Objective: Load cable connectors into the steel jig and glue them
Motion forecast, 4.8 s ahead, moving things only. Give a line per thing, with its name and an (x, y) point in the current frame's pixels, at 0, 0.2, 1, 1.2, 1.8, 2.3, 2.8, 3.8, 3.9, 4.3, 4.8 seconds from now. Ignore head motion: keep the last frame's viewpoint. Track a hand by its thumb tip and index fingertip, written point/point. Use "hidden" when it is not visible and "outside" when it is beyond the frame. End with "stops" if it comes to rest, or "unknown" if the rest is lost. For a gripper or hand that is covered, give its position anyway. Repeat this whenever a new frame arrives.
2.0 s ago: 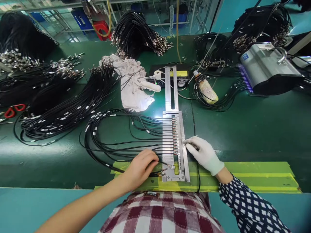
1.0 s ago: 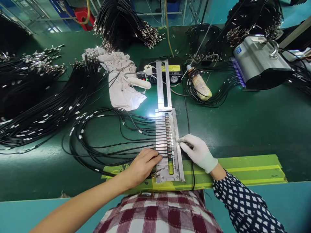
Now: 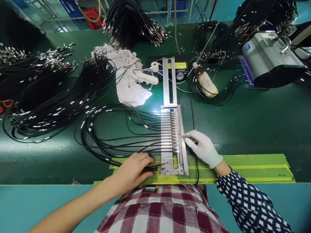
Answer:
black cable with metal connector: (153, 168) (153, 168) (161, 161) (160, 159) (161, 159) (160, 161) (162, 160) (166, 156) (166, 156) (166, 157) (164, 156)
left hand: (152, 167)/(155, 164) (147, 170)/(148, 171) (155, 161)/(164, 156) (153, 158)/(164, 154) (154, 157)/(163, 154) (150, 161)/(162, 155) (154, 164)/(161, 160) (163, 161)/(167, 158) (165, 161)/(168, 158) (168, 162)/(178, 158) (157, 162)/(164, 157)
right hand: (186, 138)/(183, 138) (186, 138)/(183, 138) (186, 138)/(183, 139) (186, 138)/(182, 139) (186, 138)/(182, 139) (185, 138)/(182, 139) (175, 158)/(174, 148) (181, 155)/(181, 157) (180, 155)/(180, 159) (181, 155)/(180, 158) (187, 144)/(183, 146)

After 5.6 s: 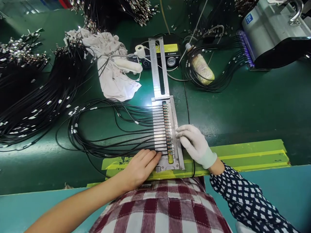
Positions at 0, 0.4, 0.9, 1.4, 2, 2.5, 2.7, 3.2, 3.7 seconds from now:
black cable with metal connector: hidden hidden (147, 170) (164, 164) (160, 155) (160, 155) (161, 155) (160, 155) (163, 155)
left hand: (153, 162)/(161, 155) (149, 160)/(158, 155) (144, 171)/(144, 171) (162, 165)/(167, 162) (154, 159)/(161, 157) (153, 161)/(162, 158) (155, 162)/(163, 159) (150, 166)/(162, 158) (160, 165)/(172, 160)
right hand: (181, 137)/(176, 139) (181, 137)/(177, 138) (180, 137)/(176, 139) (180, 137)/(176, 139) (180, 137)/(176, 139) (180, 137)/(176, 139) (180, 137)/(176, 139) (179, 137)/(176, 139) (184, 125)/(181, 128)

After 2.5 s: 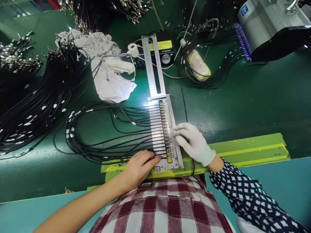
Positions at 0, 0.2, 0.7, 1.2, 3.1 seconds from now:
left hand: (152, 161)/(160, 158) (153, 162)/(161, 159) (149, 166)/(160, 158) (159, 164)/(171, 159) unknown
right hand: (178, 136)/(174, 138) (177, 136)/(174, 138) (177, 136)/(173, 138) (181, 124)/(178, 127) (249, 3)/outside

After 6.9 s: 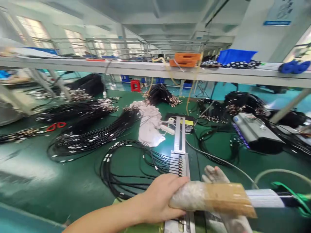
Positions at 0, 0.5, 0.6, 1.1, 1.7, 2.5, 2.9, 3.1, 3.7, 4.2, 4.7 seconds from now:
tape-wrapped syringe cover: (211, 198) (195, 199) (196, 181) (216, 148) (214, 145) stops
glue syringe with green clip and hose: (266, 199) (259, 184) (278, 182) (264, 180) (218, 156) (211, 178) stops
left hand: (187, 219)/(191, 180) (189, 208)/(195, 201) (197, 192)/(198, 180) (222, 160)/(221, 147) (173, 165)/(177, 158) stops
right hand: (226, 203)/(218, 171) (291, 183)/(253, 169) outside/(274, 169) (303, 187)/(262, 170) (207, 153)/(206, 150) (191, 163)/(191, 159) stops

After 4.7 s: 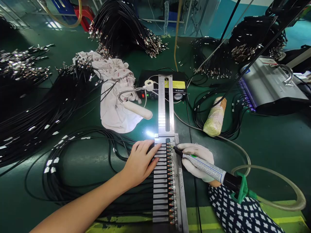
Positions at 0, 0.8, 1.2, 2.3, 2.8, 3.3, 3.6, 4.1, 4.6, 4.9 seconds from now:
glue syringe with green clip and hose: (208, 168) (215, 177) (208, 173) (209, 172) (211, 182) (210, 179) (211, 181) (211, 181) (210, 179) (214, 187)
right hand: (182, 158)/(183, 154) (185, 162)/(185, 157) (182, 162)/(182, 157) (182, 161)/(182, 157) (183, 167)/(183, 164) (183, 166)/(183, 162) (183, 167)/(183, 164) (184, 167)/(184, 164) (183, 166)/(183, 162) (185, 170)/(185, 166)

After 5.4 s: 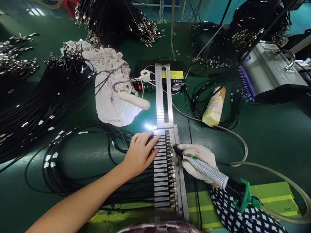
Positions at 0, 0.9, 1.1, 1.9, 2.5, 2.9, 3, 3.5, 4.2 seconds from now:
glue syringe with green clip and hose: (210, 173) (212, 174) (212, 174) (213, 179) (214, 180) (214, 179) (213, 180) (219, 186) (216, 185)
right hand: (182, 161)/(183, 156) (184, 162)/(184, 158) (183, 161)/(184, 158) (184, 166)/(184, 161) (185, 167)/(184, 162) (185, 166)/(184, 162) (184, 166)/(184, 162) (186, 169)/(186, 163) (185, 171)/(185, 166)

